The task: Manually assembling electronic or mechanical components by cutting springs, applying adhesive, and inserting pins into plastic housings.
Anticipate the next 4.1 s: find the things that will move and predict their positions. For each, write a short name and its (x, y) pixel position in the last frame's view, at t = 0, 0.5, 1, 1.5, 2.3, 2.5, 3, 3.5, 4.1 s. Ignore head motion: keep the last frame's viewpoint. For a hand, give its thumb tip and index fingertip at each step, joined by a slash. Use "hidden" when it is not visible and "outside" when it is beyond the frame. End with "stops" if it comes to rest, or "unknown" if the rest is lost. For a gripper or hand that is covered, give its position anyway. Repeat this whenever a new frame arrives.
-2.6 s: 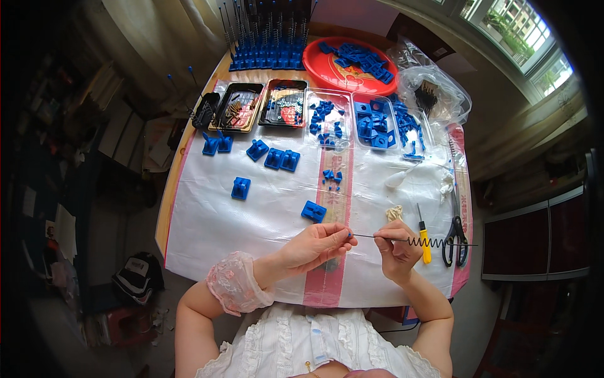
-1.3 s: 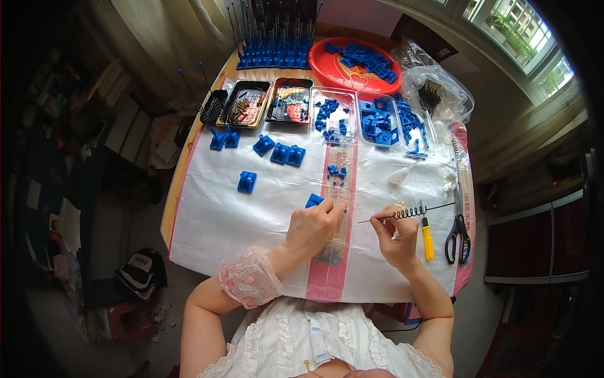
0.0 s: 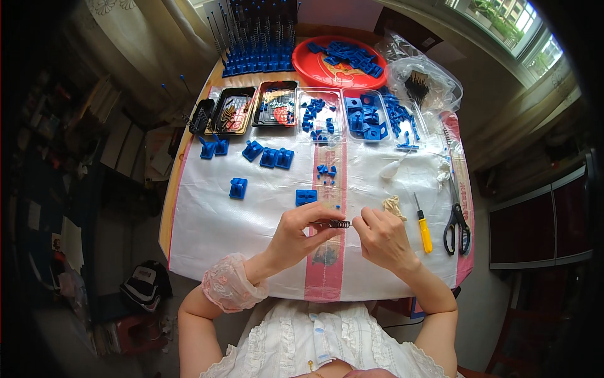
thin metal rod with black coil spring: (334, 224) (325, 196) (319, 194) (313, 191) (310, 188) (310, 189) (312, 189) stops
small white glue bottle: (390, 169) (390, 169) (406, 160) (441, 178) (425, 194) (423, 195) (422, 195) (422, 198) (421, 201)
left hand: (338, 234)/(344, 215) (326, 200)/(327, 192) (321, 199)/(320, 190) (315, 194)/(314, 186) (309, 191)/(309, 184) (309, 191)/(309, 184) (310, 192)/(311, 186) (312, 193)/(313, 186) (314, 196)/(315, 190)
right hand: (365, 228)/(365, 228) (396, 188)/(405, 170) (398, 166)/(406, 161) (448, 177)/(438, 175) (426, 186)/(427, 192) (423, 188)/(424, 194) (421, 190)/(424, 197) (420, 191)/(423, 197) (418, 198)/(423, 202)

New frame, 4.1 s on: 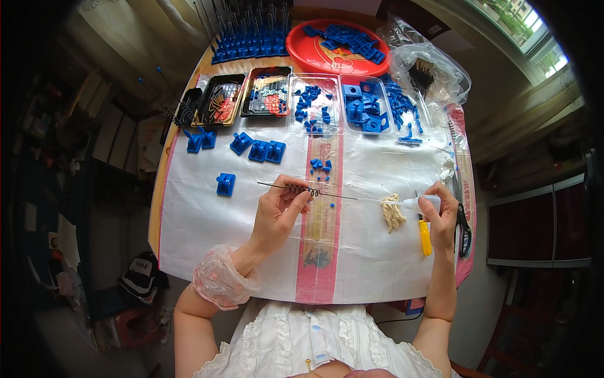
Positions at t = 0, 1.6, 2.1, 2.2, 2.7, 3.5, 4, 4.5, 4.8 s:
thin metal rod with black coil spring: (306, 191) hidden hidden hidden hidden (334, 187) (348, 174) (357, 170) (366, 169)
small white glue bottle: (423, 203) (422, 205) (422, 205) (423, 205) (423, 205) (437, 186) (429, 190) (399, 179) (385, 169)
right hand: (420, 199)/(425, 203) (422, 199)/(426, 204) (421, 200)/(426, 204) (421, 200)/(426, 204) (421, 199)/(426, 203) (434, 181)/(432, 176) (414, 187)/(422, 180) (388, 180)/(397, 174) (371, 164)/(383, 157)

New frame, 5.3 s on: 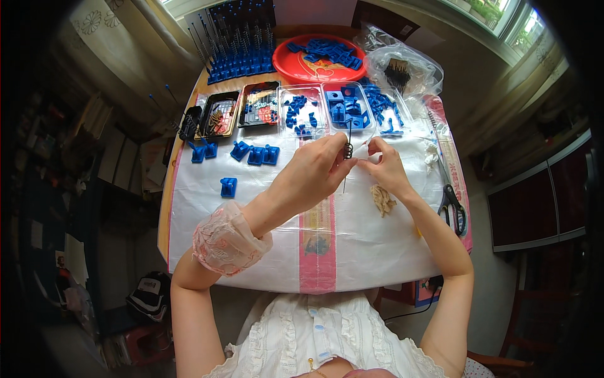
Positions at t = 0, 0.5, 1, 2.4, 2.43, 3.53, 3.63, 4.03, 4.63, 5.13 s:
thin metal rod with black coil spring: (348, 153) (340, 152) (333, 152) (385, 172) (387, 172) (400, 189) (401, 190) (400, 194) stops
tiny blue plastic end cap: (325, 197) (325, 197) (325, 197) hidden hidden (344, 215) stops
crumpled cream rag: (382, 199) (377, 195) (361, 194) stops
left hand: (354, 162)/(340, 157) (348, 161)/(333, 157) (341, 162)/(325, 158) (314, 208)/(322, 197) (315, 207)/(323, 197) (341, 219)/(343, 215) (341, 220)/(343, 215) unknown
right hand: (359, 160)/(368, 150) (375, 202)/(376, 195) (362, 197)/(363, 195) (364, 187)/(366, 184) (365, 187)/(367, 184) (372, 201)/(373, 199) (371, 203)/(373, 200) (368, 207)/(372, 202) stops

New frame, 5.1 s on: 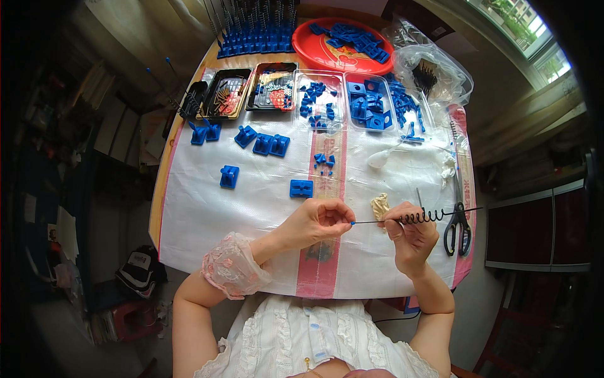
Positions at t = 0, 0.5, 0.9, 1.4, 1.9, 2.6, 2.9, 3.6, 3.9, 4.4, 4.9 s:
thin metal rod with black coil spring: (419, 217) (417, 219) (413, 221) (400, 223) (395, 220) (389, 223) (379, 220) (362, 214) (359, 210) stops
tiny blue plastic end cap: (353, 223) (353, 224) (353, 224) (352, 224) (351, 225) (349, 224) (343, 220) (336, 218) stops
right hand: (382, 222)/(388, 220) (380, 223)/(384, 220) (376, 225)/(381, 221) (370, 223)/(373, 223) (371, 223)/(371, 223) (365, 223)/(365, 224) (360, 221)/(359, 220) (349, 216)/(348, 215) stops

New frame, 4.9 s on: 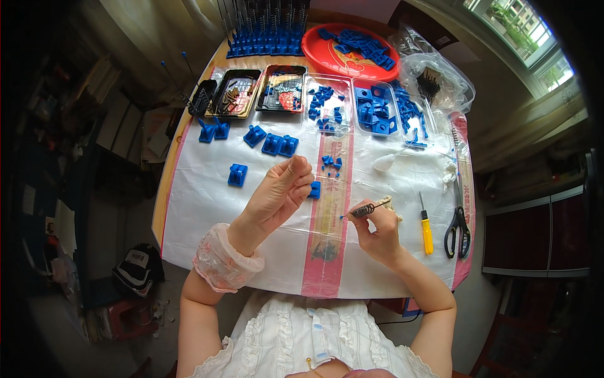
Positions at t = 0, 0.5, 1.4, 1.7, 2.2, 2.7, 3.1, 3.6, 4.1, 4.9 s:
small blue plastic cone: hidden hidden (343, 149) (383, 191) (386, 183) (371, 172) (393, 182) (391, 183) (388, 195) (373, 199)
left hand: (289, 149)/(300, 172) (316, 156)/(322, 150) (344, 159)/(350, 149) (374, 191)/(381, 178) (379, 181)/(385, 174) (370, 174)/(372, 159) (389, 190)/(392, 180) (386, 191)/(391, 182) (381, 202)/(388, 186) (342, 209)/(352, 191)

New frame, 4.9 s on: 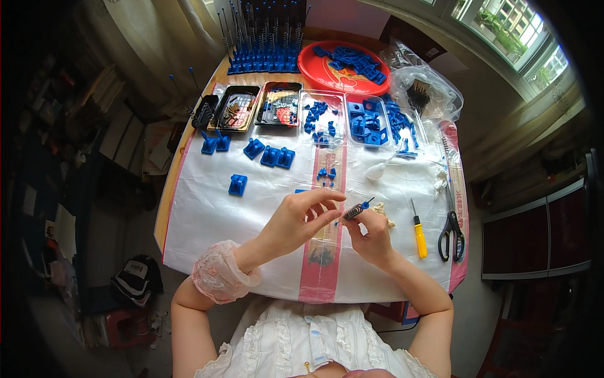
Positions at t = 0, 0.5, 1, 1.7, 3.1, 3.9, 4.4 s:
thin metal rod with black coil spring: (355, 212) (358, 219) (357, 221) (400, 212) (392, 216) (389, 226) (391, 222)
small blue plastic cone: (365, 205) (371, 216) (369, 219) (428, 203) (422, 212) (422, 230) (423, 222)
left hand: (336, 214)/(344, 197) (332, 220)/(339, 202) (332, 220)/(337, 208) (337, 230)/(339, 224) (333, 222)/(336, 221) stops
right hand: (346, 218)/(345, 215) (347, 221)/(347, 222) (348, 222)/(346, 221) (371, 216)/(373, 217) (365, 218)/(367, 218) stops

